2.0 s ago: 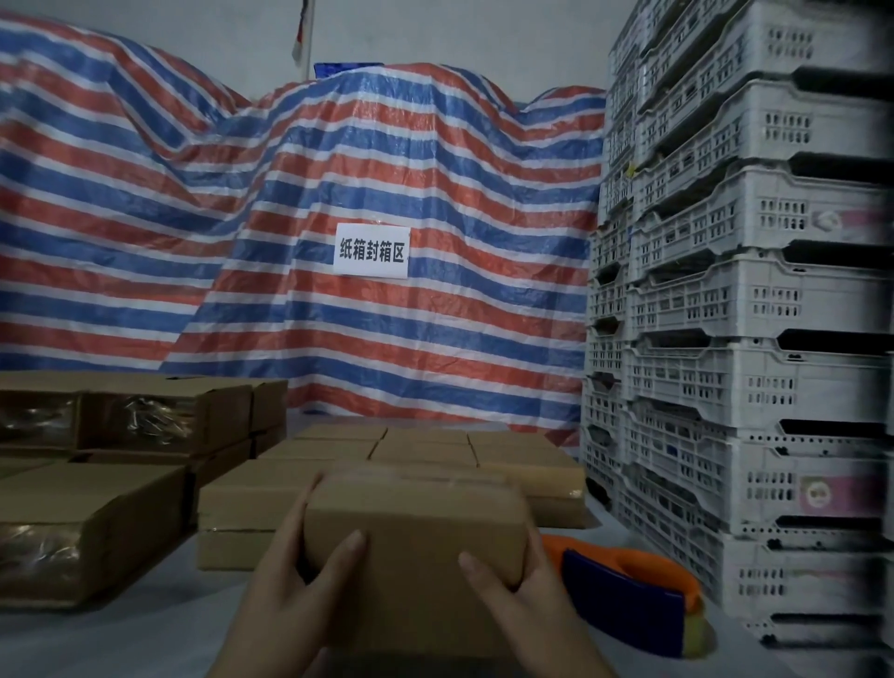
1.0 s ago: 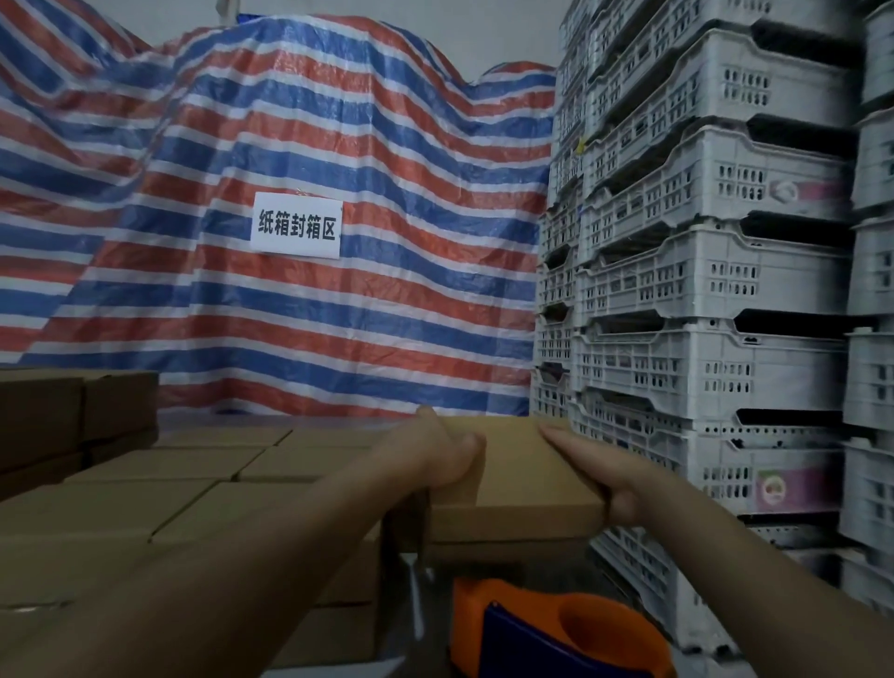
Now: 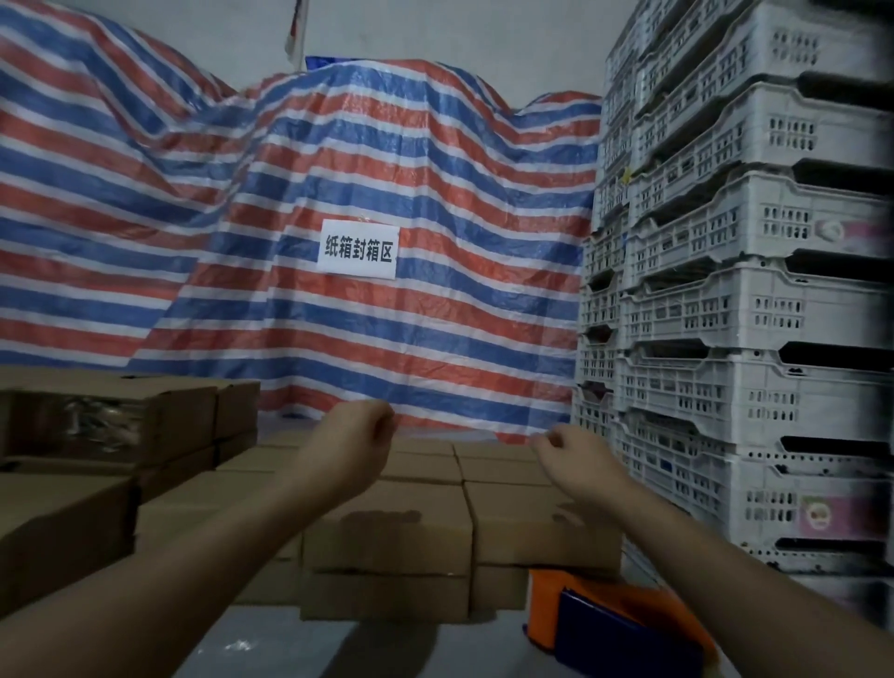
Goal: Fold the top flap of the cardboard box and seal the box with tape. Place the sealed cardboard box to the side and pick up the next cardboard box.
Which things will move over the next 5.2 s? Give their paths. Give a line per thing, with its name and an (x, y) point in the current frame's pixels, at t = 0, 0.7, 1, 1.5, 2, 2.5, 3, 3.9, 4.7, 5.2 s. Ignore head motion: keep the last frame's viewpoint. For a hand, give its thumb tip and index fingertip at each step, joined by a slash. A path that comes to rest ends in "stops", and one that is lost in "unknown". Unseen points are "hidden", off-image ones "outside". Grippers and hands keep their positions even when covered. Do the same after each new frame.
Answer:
plain brown cardboard box: hidden outside outside outside outside outside outside (248, 632) hidden hidden
left hand: (397, 420)/(399, 437) outside outside outside outside outside (93, 142)/(66, 155) (273, 467)/(287, 486) unknown
right hand: (533, 433)/(544, 463) (111, 426)/(121, 456) (18, 392)/(37, 403) outside outside outside (182, 162)/(189, 176) (379, 473)/(391, 492) unknown

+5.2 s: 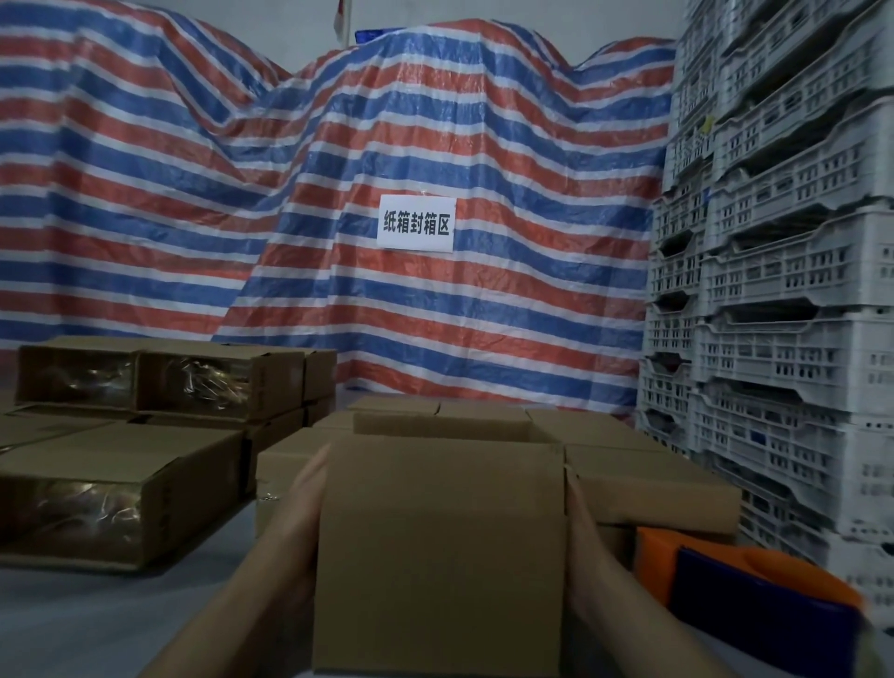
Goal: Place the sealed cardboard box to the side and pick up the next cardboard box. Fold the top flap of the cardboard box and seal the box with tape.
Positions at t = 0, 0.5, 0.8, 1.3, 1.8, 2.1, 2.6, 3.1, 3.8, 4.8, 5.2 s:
plain brown cardboard box: hidden (438, 543) (435, 542) (437, 540) (436, 564) (438, 569) (436, 575) (440, 588) (435, 605) (435, 594) (435, 594)
orange and blue tape dispenser: (750, 598) (750, 598) (750, 598) (750, 598) (750, 598) (750, 598) (750, 598) (750, 598) (724, 597) (503, 384) (480, 403)

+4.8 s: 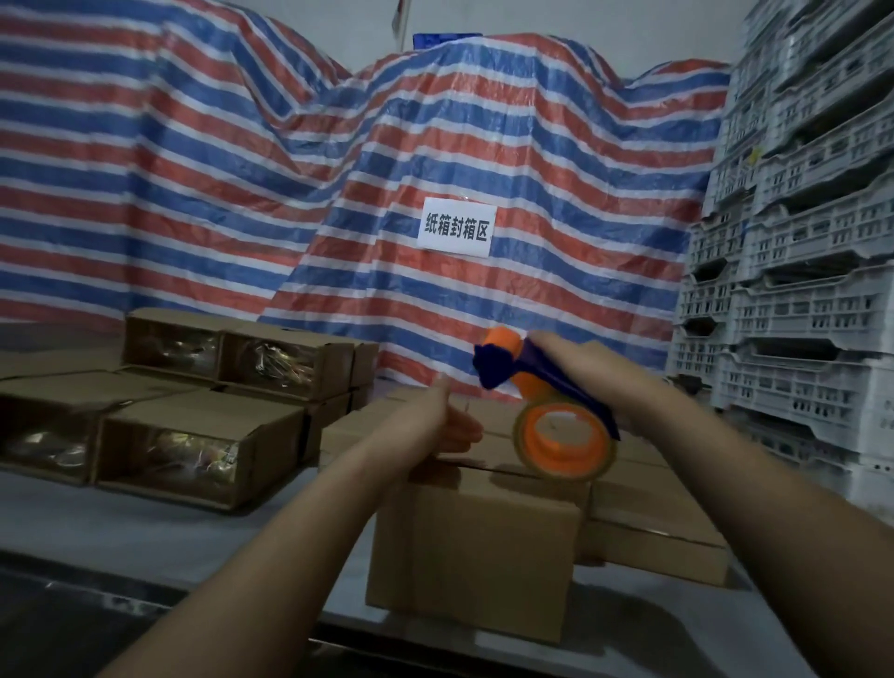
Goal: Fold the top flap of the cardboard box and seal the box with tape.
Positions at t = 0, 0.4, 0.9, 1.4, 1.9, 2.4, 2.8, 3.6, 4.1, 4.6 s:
orange and blue tape dispenser: (549, 398) (535, 409) (532, 411) (560, 421) (550, 435) (538, 440) (533, 442) (531, 444) (535, 440) (664, 486)
left hand: (449, 372)/(485, 430) (452, 391)/(458, 415) (451, 402)/(457, 406) (408, 405)/(402, 398) (387, 409)/(393, 422) (372, 434)/(367, 453) (378, 434)/(371, 454) (378, 465)/(387, 479) (423, 440)/(412, 456) (422, 441)/(410, 449)
right hand: (525, 328)/(536, 376) (505, 340)/(518, 385) (501, 342)/(514, 382) (508, 356)/(533, 392) (489, 384)/(512, 409) (472, 396)/(500, 415) (467, 400)/(491, 415) (468, 402)/(492, 416) (470, 398)/(504, 412) (580, 427)/(623, 448)

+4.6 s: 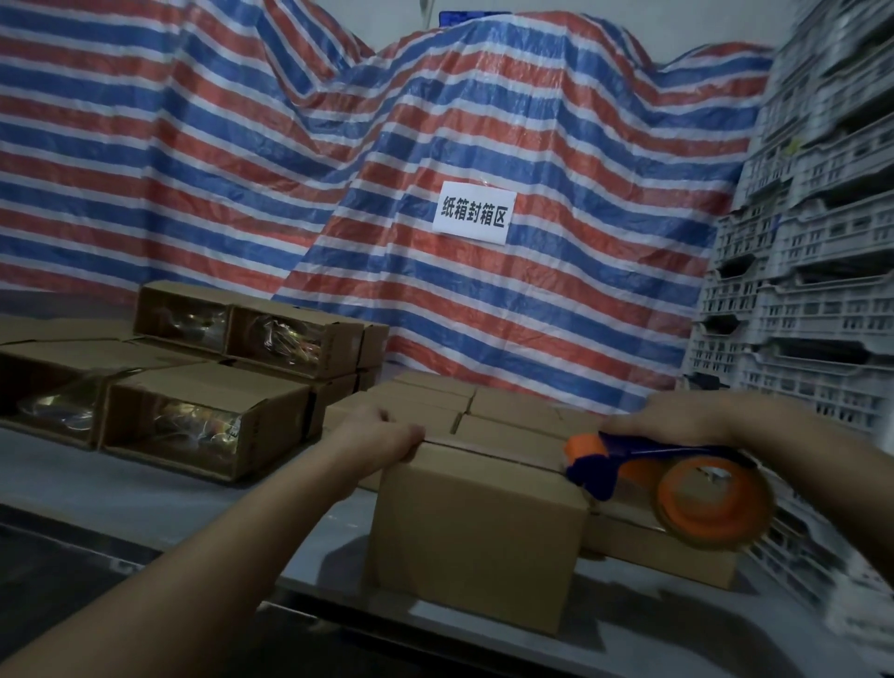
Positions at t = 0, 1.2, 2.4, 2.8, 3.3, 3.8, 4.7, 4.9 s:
plain brown cardboard box: (478, 531) (497, 543) (493, 539) (473, 532) (479, 528) (479, 528) (488, 282) (473, 304)
orange and blue tape dispenser: (673, 482) (729, 522) (739, 609) (739, 609) (739, 609) (739, 609) hidden hidden
left hand: (424, 423)/(412, 431) (580, 467)/(562, 477) (563, 420)/(549, 429) (464, 341)/(474, 363) (415, 459)/(408, 442) (422, 459)/(402, 418) (452, 251)/(450, 253) (445, 275)/(438, 283)
right hand: (589, 418)/(632, 442) (629, 471)/(680, 472) (577, 426)/(546, 422) (591, 471)/(532, 485) (534, 509)/(554, 456) (527, 522)/(543, 479) (532, 269)/(534, 284) (509, 291)/(502, 309)

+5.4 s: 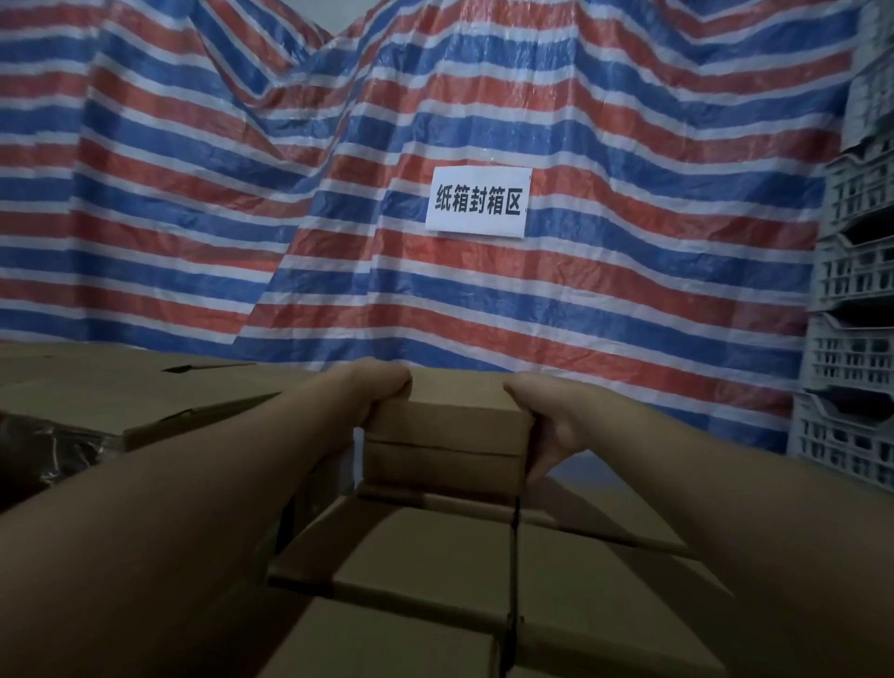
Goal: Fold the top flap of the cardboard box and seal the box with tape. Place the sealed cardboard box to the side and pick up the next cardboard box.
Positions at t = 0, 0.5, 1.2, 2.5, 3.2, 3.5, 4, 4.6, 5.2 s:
plain brown cardboard box: (447, 433) (443, 454) stops
left hand: (405, 372)/(394, 383) (404, 339)/(398, 353) outside outside unknown
right hand: (483, 405)/(485, 426) (528, 355)/(535, 382) (179, 163)/(205, 230) outside (42, 321)/(8, 373) unknown

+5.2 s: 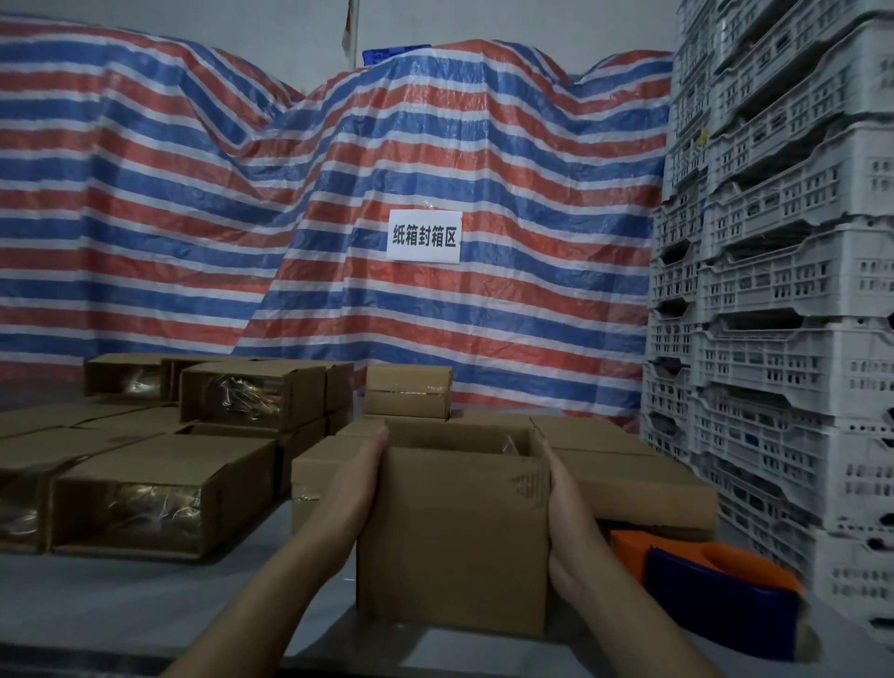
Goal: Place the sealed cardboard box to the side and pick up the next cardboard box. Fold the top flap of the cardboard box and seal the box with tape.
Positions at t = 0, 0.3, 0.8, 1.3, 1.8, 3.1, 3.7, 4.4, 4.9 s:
brown cardboard box with printed corner mark: (453, 531) (453, 531) (453, 533) (453, 532) (452, 542) (458, 565) (460, 568) (457, 566) (455, 556)
orange and blue tape dispenser: (712, 590) (712, 590) (712, 590) (712, 590) (712, 590) (712, 590) (653, 582) (666, 577) (494, 412)
left hand: (383, 421)/(412, 432) (379, 423)/(409, 431) (382, 421)/(409, 427) (390, 439)/(407, 441) (394, 467)/(392, 442) (506, 494)/(484, 467) (507, 507)/(482, 469) (506, 509)/(482, 460) (421, 392)/(458, 430)
right hand: (535, 437)/(496, 463) (554, 445)/(511, 450) (507, 453)/(507, 446) (512, 458)/(508, 446) (532, 450)/(505, 453) (512, 476)/(489, 477) (632, 535)/(663, 529) (648, 554)/(691, 559) (482, 335)/(479, 368)

